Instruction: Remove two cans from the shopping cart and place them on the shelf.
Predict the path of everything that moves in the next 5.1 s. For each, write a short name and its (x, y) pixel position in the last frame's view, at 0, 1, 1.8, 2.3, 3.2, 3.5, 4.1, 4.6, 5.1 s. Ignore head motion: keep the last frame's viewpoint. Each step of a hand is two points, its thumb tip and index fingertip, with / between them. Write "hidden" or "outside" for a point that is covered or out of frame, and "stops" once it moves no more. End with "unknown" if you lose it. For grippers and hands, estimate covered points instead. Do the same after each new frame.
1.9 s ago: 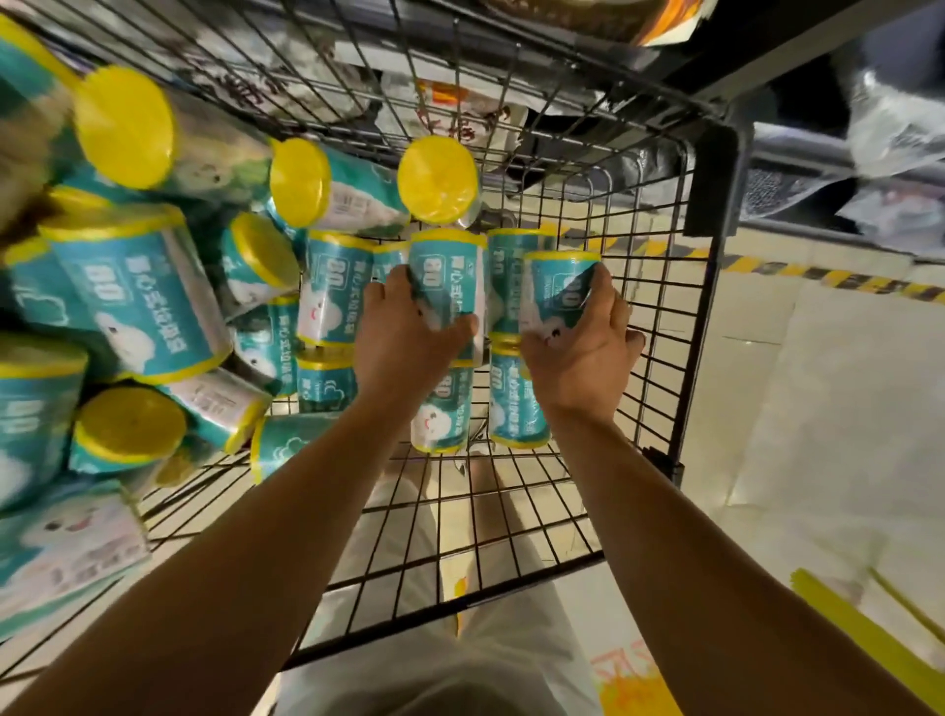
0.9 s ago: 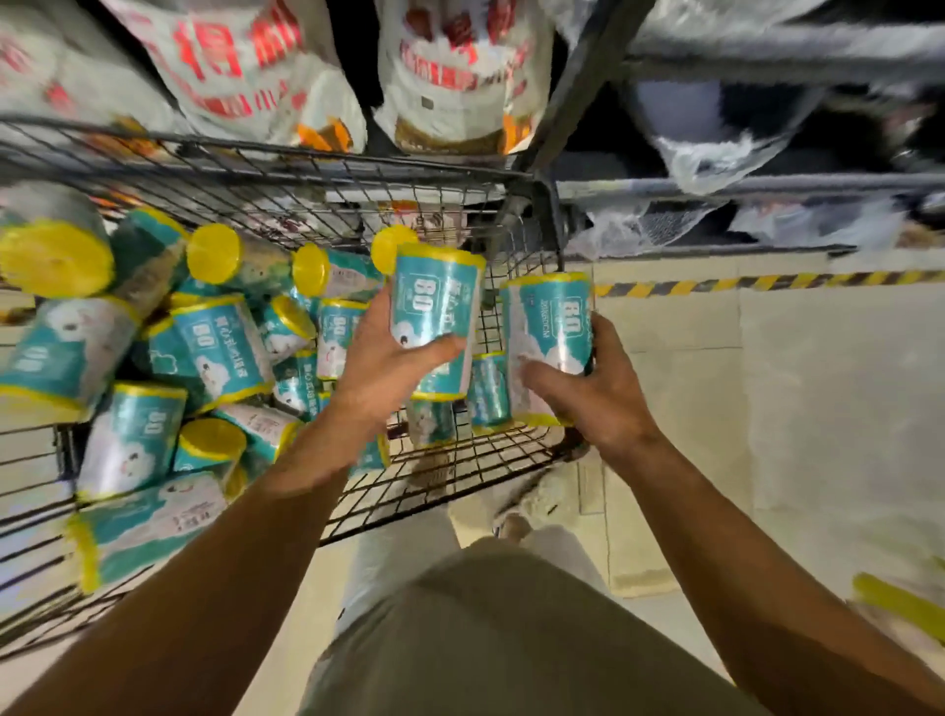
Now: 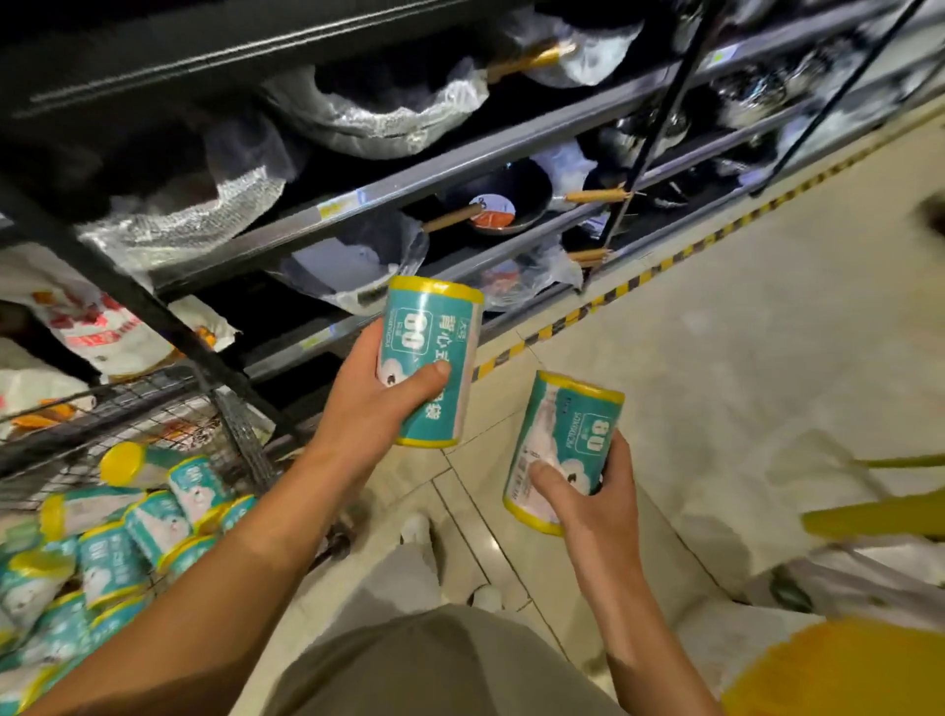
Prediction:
teal can with yellow ends: (428, 362) (489, 57) outside outside outside stops
teal can with yellow ends: (563, 452) (582, 14) outside outside outside outside outside outside outside
left hand: (442, 368)/(423, 326) (489, 82)/(473, 59) outside outside outside outside outside outside outside
right hand: (529, 469)/(572, 420) (552, 79)/(576, 40) outside outside outside outside outside outside outside

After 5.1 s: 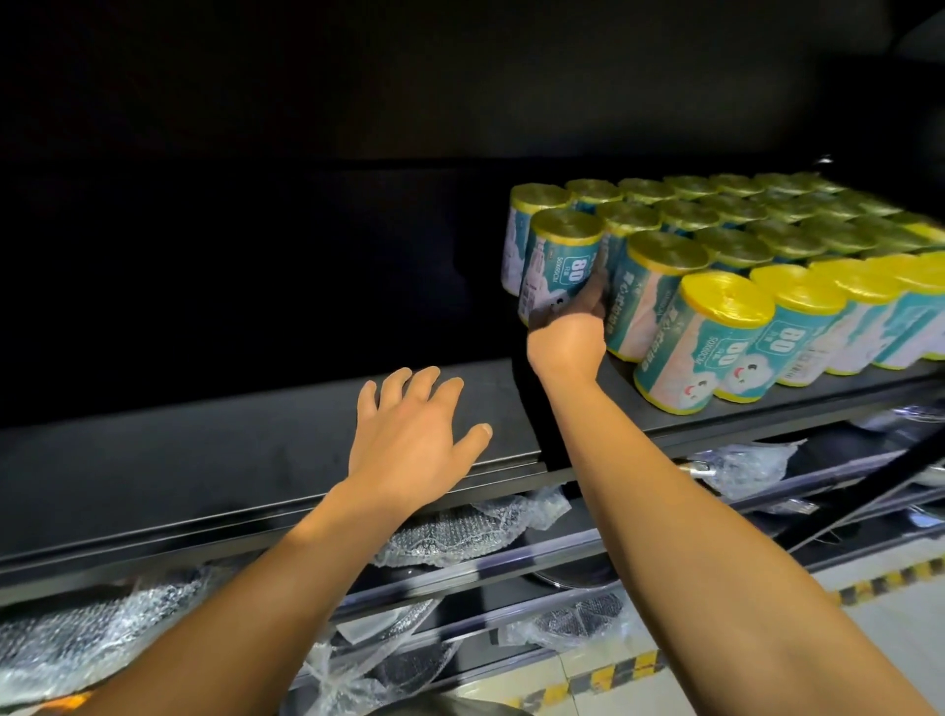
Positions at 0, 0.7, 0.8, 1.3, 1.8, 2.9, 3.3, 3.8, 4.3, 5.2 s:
left hand: (484, 418)/(458, 372) (435, 632)/(390, 558) outside/(328, 685) outside unknown
right hand: (538, 310)/(600, 271) (460, 658)/(478, 562) outside/(426, 655) outside unknown

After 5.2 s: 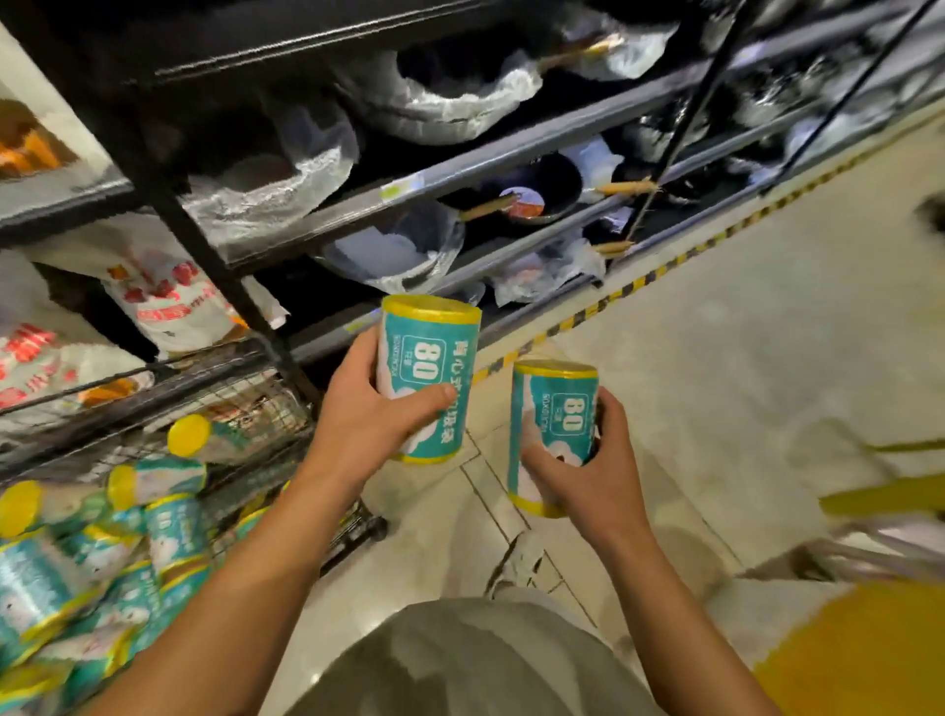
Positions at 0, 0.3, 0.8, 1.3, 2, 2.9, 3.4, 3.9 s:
teal can with yellow ends: (427, 378) (576, 288) (548, 172) outside outside outside outside outside
teal can with yellow ends: (552, 438) (666, 367) (639, 164) (633, 26) outside outside outside outside
left hand: (451, 396)/(423, 339) (588, 314)/(557, 270) (548, 200)/(532, 176) outside outside outside outside (531, 11)/(506, 4)
right hand: (521, 443)/(569, 386) (637, 373)/(682, 329) (614, 181)/(648, 133) (611, 43)/outside outside outside outside outside

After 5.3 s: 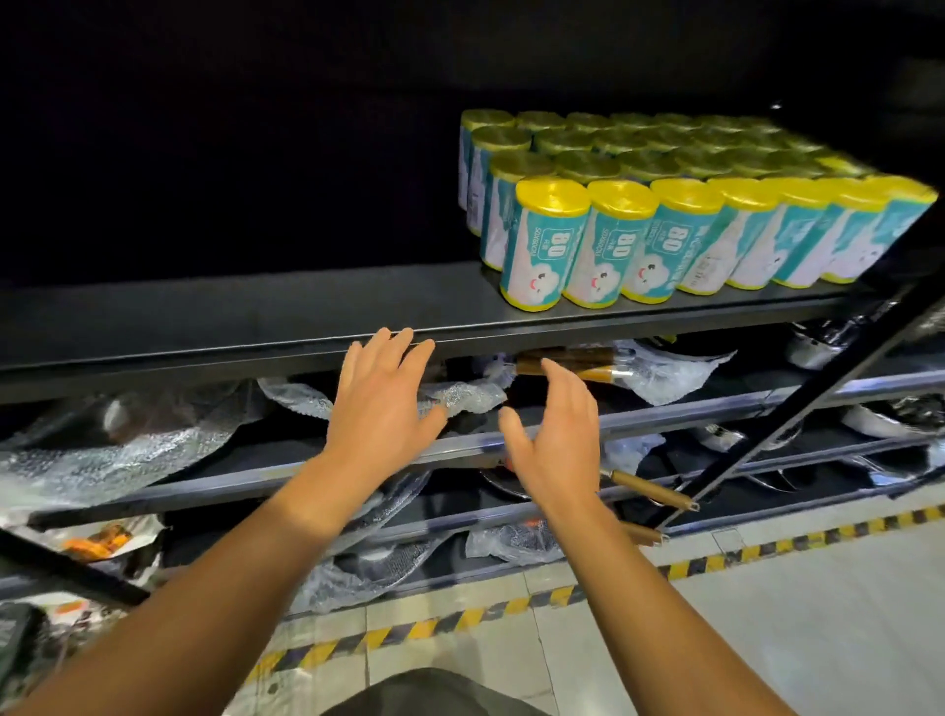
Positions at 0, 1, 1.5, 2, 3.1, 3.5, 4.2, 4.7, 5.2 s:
left hand: (442, 400)/(424, 334) outside unknown
right hand: (508, 406)/(546, 361) outside outside outside outside outside outside outside outside

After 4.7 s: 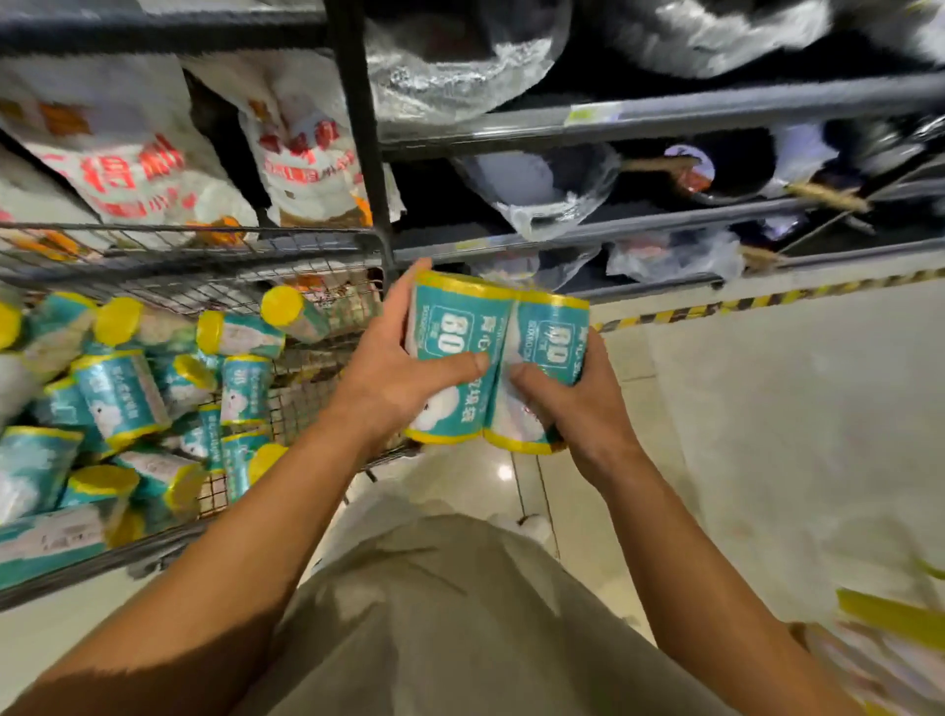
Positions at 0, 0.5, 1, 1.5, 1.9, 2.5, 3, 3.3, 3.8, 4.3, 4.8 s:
teal can with yellow ends: (455, 357) (832, 366) (866, 192) outside outside outside outside outside outside outside outside
teal can with yellow ends: (537, 371) (877, 473) outside outside outside outside outside outside outside outside outside
left hand: (483, 368)/(439, 269) (835, 380)/(822, 322) (885, 208)/(841, 168) outside outside outside outside outside outside outside outside
right hand: (512, 375)/(544, 332) (823, 457)/(864, 433) (911, 222)/outside outside outside outside outside outside outside outside outside

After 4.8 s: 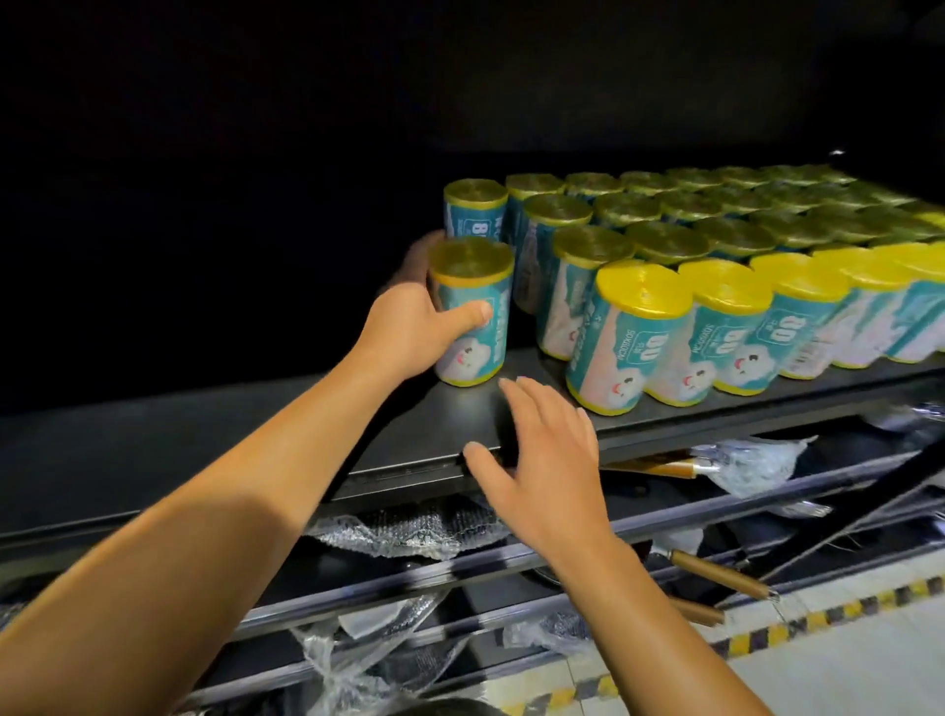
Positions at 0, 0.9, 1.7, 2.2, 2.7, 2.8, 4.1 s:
teal can with yellow ends: (471, 312) (490, 262) (504, 269) hidden hidden hidden hidden
left hand: (485, 307)/(445, 231) (505, 261)/(468, 200) (462, 425)/(416, 361) outside unknown
right hand: (474, 442)/(503, 378) (462, 471)/(494, 400) (504, 503)/(506, 427) outside unknown

